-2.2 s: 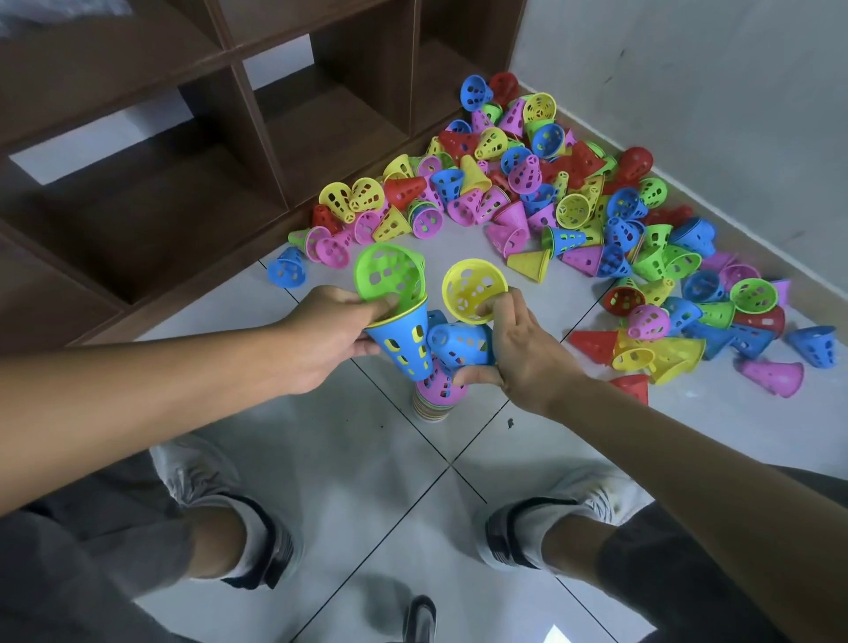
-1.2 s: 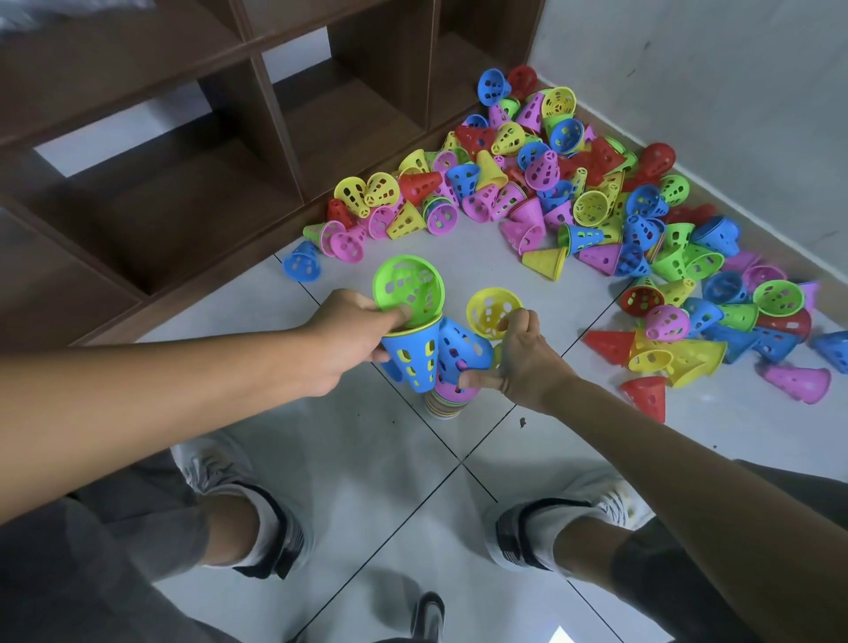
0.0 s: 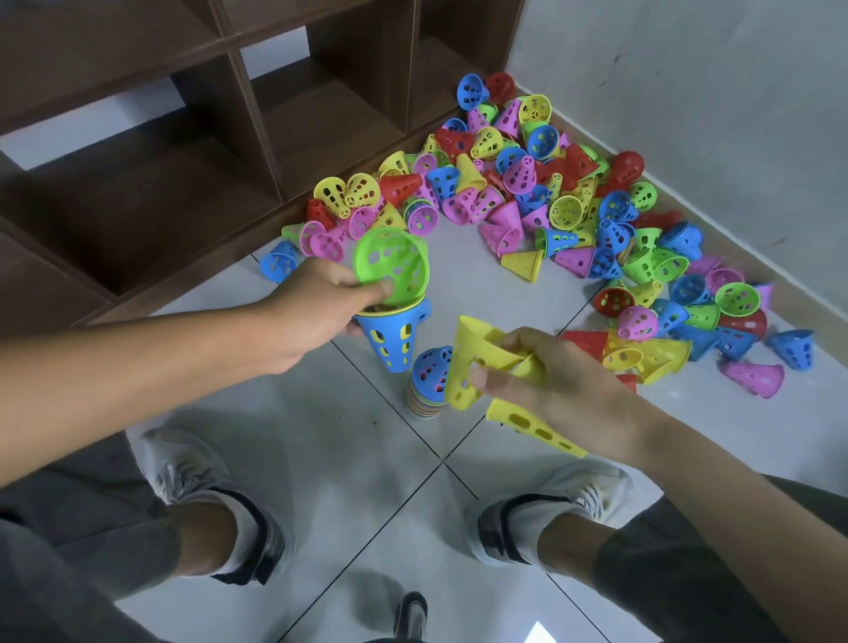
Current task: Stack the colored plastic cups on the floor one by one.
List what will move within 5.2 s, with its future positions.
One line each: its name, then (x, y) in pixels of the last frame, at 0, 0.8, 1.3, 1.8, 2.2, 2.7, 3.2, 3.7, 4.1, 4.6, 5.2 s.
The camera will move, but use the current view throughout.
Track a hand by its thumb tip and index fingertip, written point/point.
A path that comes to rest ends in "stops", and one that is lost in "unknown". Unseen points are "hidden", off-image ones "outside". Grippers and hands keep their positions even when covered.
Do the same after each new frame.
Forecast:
green perforated cup: (392, 265) (416, 268) (420, 245) (410, 255) (407, 268) (410, 280) (405, 266) (392, 264) (385, 249) (429, 257) (406, 268)
nested blue and yellow cups: (391, 337) (435, 338) (450, 345) (457, 366) (459, 349) (442, 372) (439, 376) (439, 376) hidden hidden hidden
yellow perforated cup: (477, 361) (444, 377) (446, 383) (445, 402) (448, 379) (443, 361) (440, 368) (440, 368) hidden hidden hidden
yellow perforated cup: (533, 424) (486, 394) (495, 400) (488, 460) (492, 428) (493, 407) (512, 411) (492, 367) (437, 363) (434, 373) (434, 373)
blue perforated cup: (419, 310) (419, 310) (419, 311) (408, 320) (400, 328) (399, 338) (398, 329) (391, 329) (385, 317) (432, 332) (460, 342)
left hand: (392, 281)/(390, 302) (422, 294)/(426, 316) (404, 258)/(416, 277) (400, 264)/(399, 285) (396, 275)/(401, 288) (399, 285)/(397, 307) (392, 277)/(393, 293) (379, 276)/(384, 293) (368, 266)/(377, 279) (410, 273)/(425, 286) (388, 280)/(369, 302)
right hand: (470, 371)/(488, 361) (437, 405)/(471, 341) (437, 397)/(457, 349) (443, 407)/(461, 374) (454, 377)/(436, 398) (466, 355)/(443, 381) (486, 354)/(489, 372) (472, 384)/(499, 311) (436, 372)/(453, 335) (458, 303)/(446, 313) (463, 324)/(477, 300)

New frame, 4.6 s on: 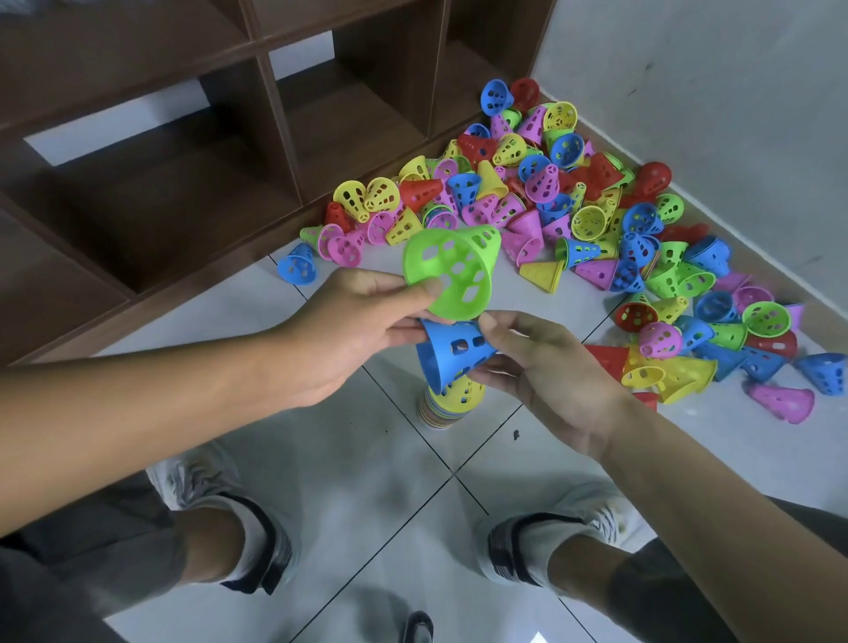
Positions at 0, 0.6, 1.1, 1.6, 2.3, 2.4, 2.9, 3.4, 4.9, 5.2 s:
green perforated cup: (452, 269) (427, 279) (445, 306) (483, 343) (455, 388) stops
blue perforated cup: (454, 350) (483, 360) (456, 385) (456, 385) hidden hidden hidden hidden hidden hidden
yellow perforated cup: (404, 228) (404, 228) (404, 228) (404, 228) (404, 228) (404, 228) (404, 228) (420, 227) (456, 258) (473, 312)
nested yellow cups: (542, 274) (542, 274) (542, 274) (542, 274) (542, 274) (542, 274) (542, 274) (537, 276) (554, 257) (579, 293)
nested blue and green cups: (579, 252) (579, 252) (579, 252) (579, 252) (579, 252) (579, 252) (579, 252) (578, 246) (585, 228) (610, 265)
left hand: (434, 288)/(449, 301) (411, 293)/(390, 315) (418, 320)/(386, 331) (418, 354)/(382, 340) (395, 294)/(358, 302) (400, 278)/(368, 286) (419, 240)/(419, 221) (427, 239)/(425, 215) (449, 218)/(446, 230) (457, 272)/(457, 284)
right hand: (482, 319)/(467, 327) (485, 340)/(500, 315) (486, 308)/(477, 320) (474, 341)/(489, 317) (496, 305)/(496, 305) (502, 293)/(503, 291) (518, 271)/(537, 243) (529, 282)/(546, 242) (536, 282)/(565, 234) (557, 323)/(586, 276)

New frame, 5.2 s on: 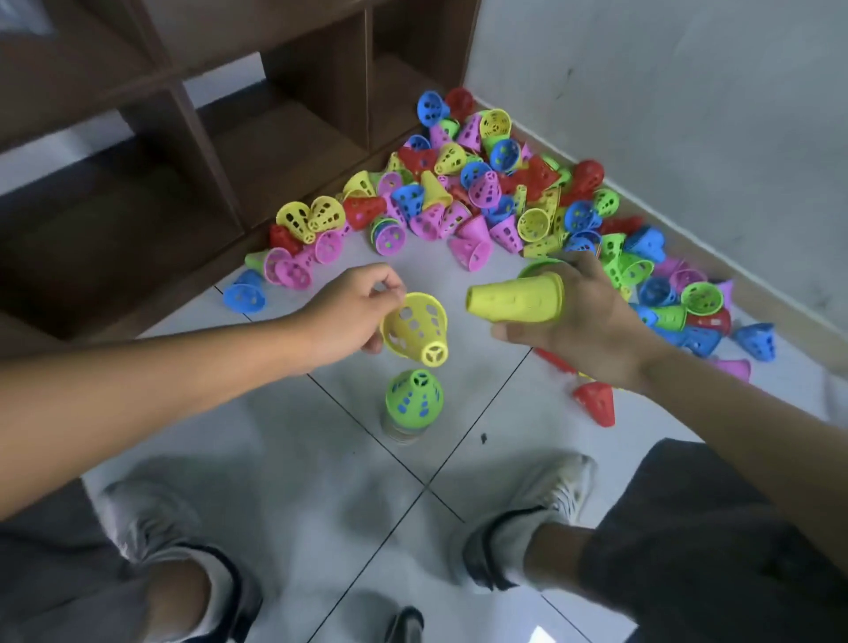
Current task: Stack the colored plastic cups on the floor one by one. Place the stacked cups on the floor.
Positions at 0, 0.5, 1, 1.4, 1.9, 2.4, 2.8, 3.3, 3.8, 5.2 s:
yellow perforated cup: (417, 329) (420, 389) (414, 403) (414, 403) (414, 403) (414, 403) hidden hidden hidden hidden
nested yellow cups: (517, 300) (507, 322) (487, 332) (468, 322) (422, 316) (397, 328) (424, 379) (420, 390) (422, 391) hidden
nested blue and green cups: (543, 269) (532, 290) (508, 300) (504, 300) (473, 340) (496, 329) (498, 353) (487, 352) (492, 367) (423, 386)
left hand: (398, 290)/(399, 302) (395, 366)/(398, 372) (431, 346)/(440, 303) (441, 334)/(440, 321) (395, 294)/(425, 312) (425, 353)/(402, 311) (447, 407)/(433, 347) (430, 405)/(424, 358) (421, 395)/(420, 368) (441, 417)/(433, 375)
right hand: (496, 332)/(523, 282) (489, 354)/(515, 301) (465, 366)/(489, 312) (456, 378)/(469, 313) (432, 359)/(442, 329) (473, 362)/(487, 316) (472, 371)/(500, 309) (470, 390)/(485, 310) (475, 402)/(471, 330) (473, 428)/(480, 375)

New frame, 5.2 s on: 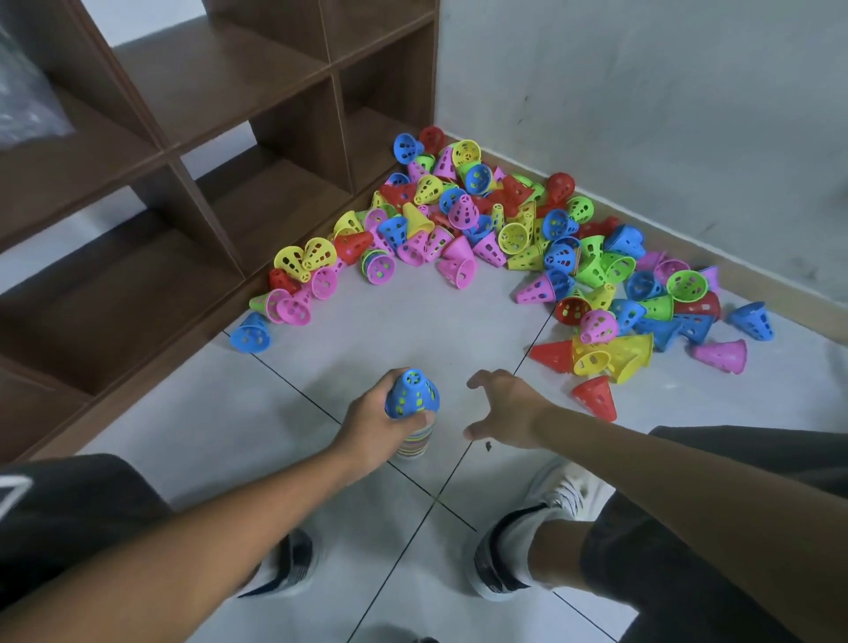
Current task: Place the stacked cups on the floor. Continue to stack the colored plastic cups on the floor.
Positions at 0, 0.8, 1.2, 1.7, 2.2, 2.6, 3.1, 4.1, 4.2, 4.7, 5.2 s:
stack of colored cups: (412, 427) (493, 335) (526, 302) (545, 285) (535, 296) stops
nested blue and green cups: (412, 395) (498, 306) (529, 274) (544, 261) (538, 270) (538, 270) (538, 270) (538, 270) (538, 270) (538, 270) hidden
red perforated cup: (554, 355) (554, 355) (554, 355) (554, 355) (554, 355) (561, 354) (560, 356) (651, 225) (637, 203) (566, 226) (573, 251)
pink perforated cup: (598, 326) (598, 326) (598, 326) (598, 326) (600, 326) (583, 336) (585, 326) (655, 219) (658, 206) (652, 155) (590, 183)
green perforated cup: hidden hidden hidden hidden hidden hidden hidden (646, 247) (645, 235) (626, 177) (577, 212)
left hand: (430, 421)/(420, 384) (514, 326)/(504, 301) (547, 293)/(536, 270) (571, 276)/(548, 253) (542, 342)/(542, 339) (572, 364)/(560, 340) (568, 366)/(548, 349) (669, 236)/(645, 209) (655, 215)/(632, 185) (585, 228)/(566, 203) (542, 237)/(528, 224)
right hand: (464, 430)/(468, 380) (563, 403)/(572, 376) (610, 395)/(609, 380) (618, 359)/(629, 339) (623, 338)/(602, 298) (605, 342)/(579, 315) (602, 329)/(588, 309) (650, 246)/(658, 217) (648, 234)/(660, 204) (641, 182)/(655, 147) (588, 214)/(593, 183)

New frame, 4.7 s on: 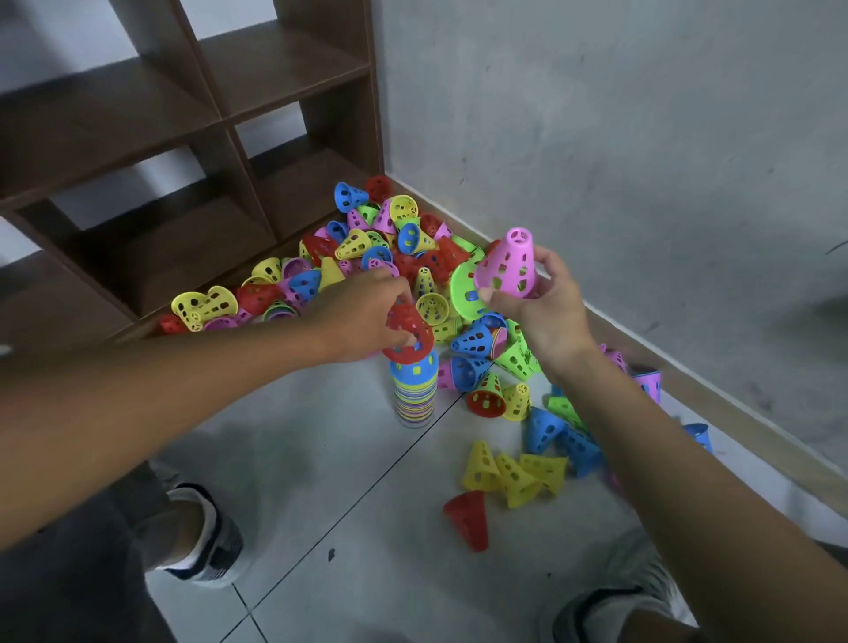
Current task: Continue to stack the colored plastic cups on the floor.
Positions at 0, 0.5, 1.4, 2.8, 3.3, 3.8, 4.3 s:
red perforated cup: (407, 331) (412, 362) hidden hidden hidden hidden hidden
pink perforated cup: (509, 264) (444, 284) (415, 354) stops
green perforated cup: (469, 289) (414, 320) hidden hidden hidden hidden hidden
red perforated cup: (468, 518) (468, 518) (468, 518) (468, 518) (465, 526) (464, 530) (447, 523)
yellow perforated cup: (481, 468) (481, 468) (481, 468) (481, 468) (471, 473) (468, 478) (451, 475)
bunch of yellow cups: (531, 477) (531, 477) (531, 477) (531, 477) (508, 495) (503, 517) (512, 499)
left hand: (417, 341)/(406, 306) (372, 343)/(363, 324) (380, 384)/(372, 369) (484, 521)/(494, 466) (479, 511)/(480, 466) (478, 507)/(480, 475) (459, 501)/(462, 468)
right hand: (479, 299)/(511, 255) (421, 325)/(443, 285) (395, 387)/(418, 341) (526, 474)/(558, 454) (491, 491)/(525, 471) (490, 511)/(509, 493) (481, 519)/(523, 469)

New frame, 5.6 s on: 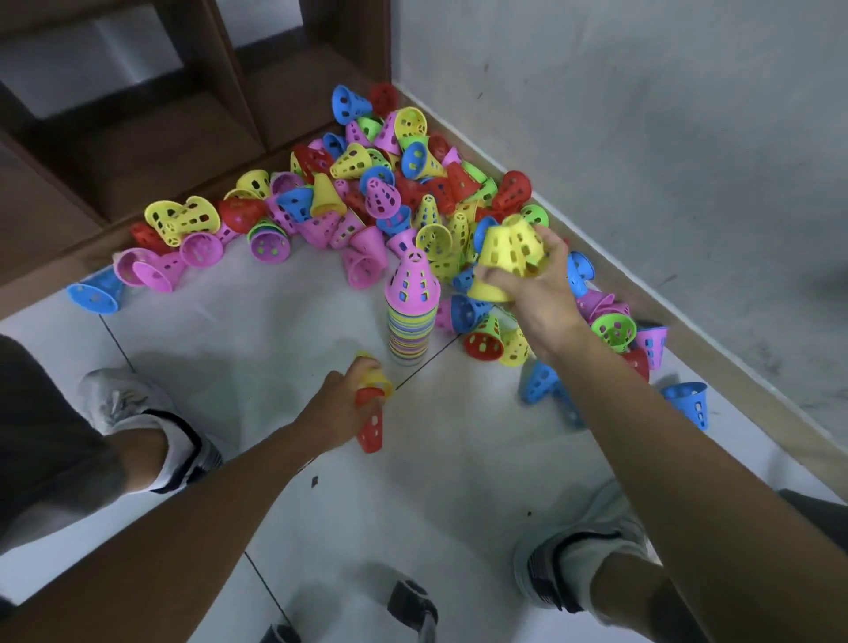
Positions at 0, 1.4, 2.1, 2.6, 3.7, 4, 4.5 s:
red perforated cup: (370, 419) (346, 293) (344, 274) (373, 271) (345, 219) (348, 196) (421, 189)
yellow perforated cup: (374, 377) (375, 236) (372, 215) (411, 223) (397, 267) (389, 271) (389, 271)
bunch of yellow cups: (506, 256) (468, 203) (409, 282) (409, 282) hidden hidden hidden
left hand: (383, 400)/(380, 370) (386, 259)/(392, 218) (387, 240)/(391, 194) (419, 239)/(437, 194) (362, 156)/(357, 185) (362, 126)/(359, 172) (369, 191)/(339, 221)
right hand: (473, 270)/(525, 229) (438, 228)/(469, 200) (421, 245)/(416, 235) (427, 208)/(400, 218) (368, 287)/(389, 191) (357, 230)/(374, 175) (453, 196)/(454, 163)

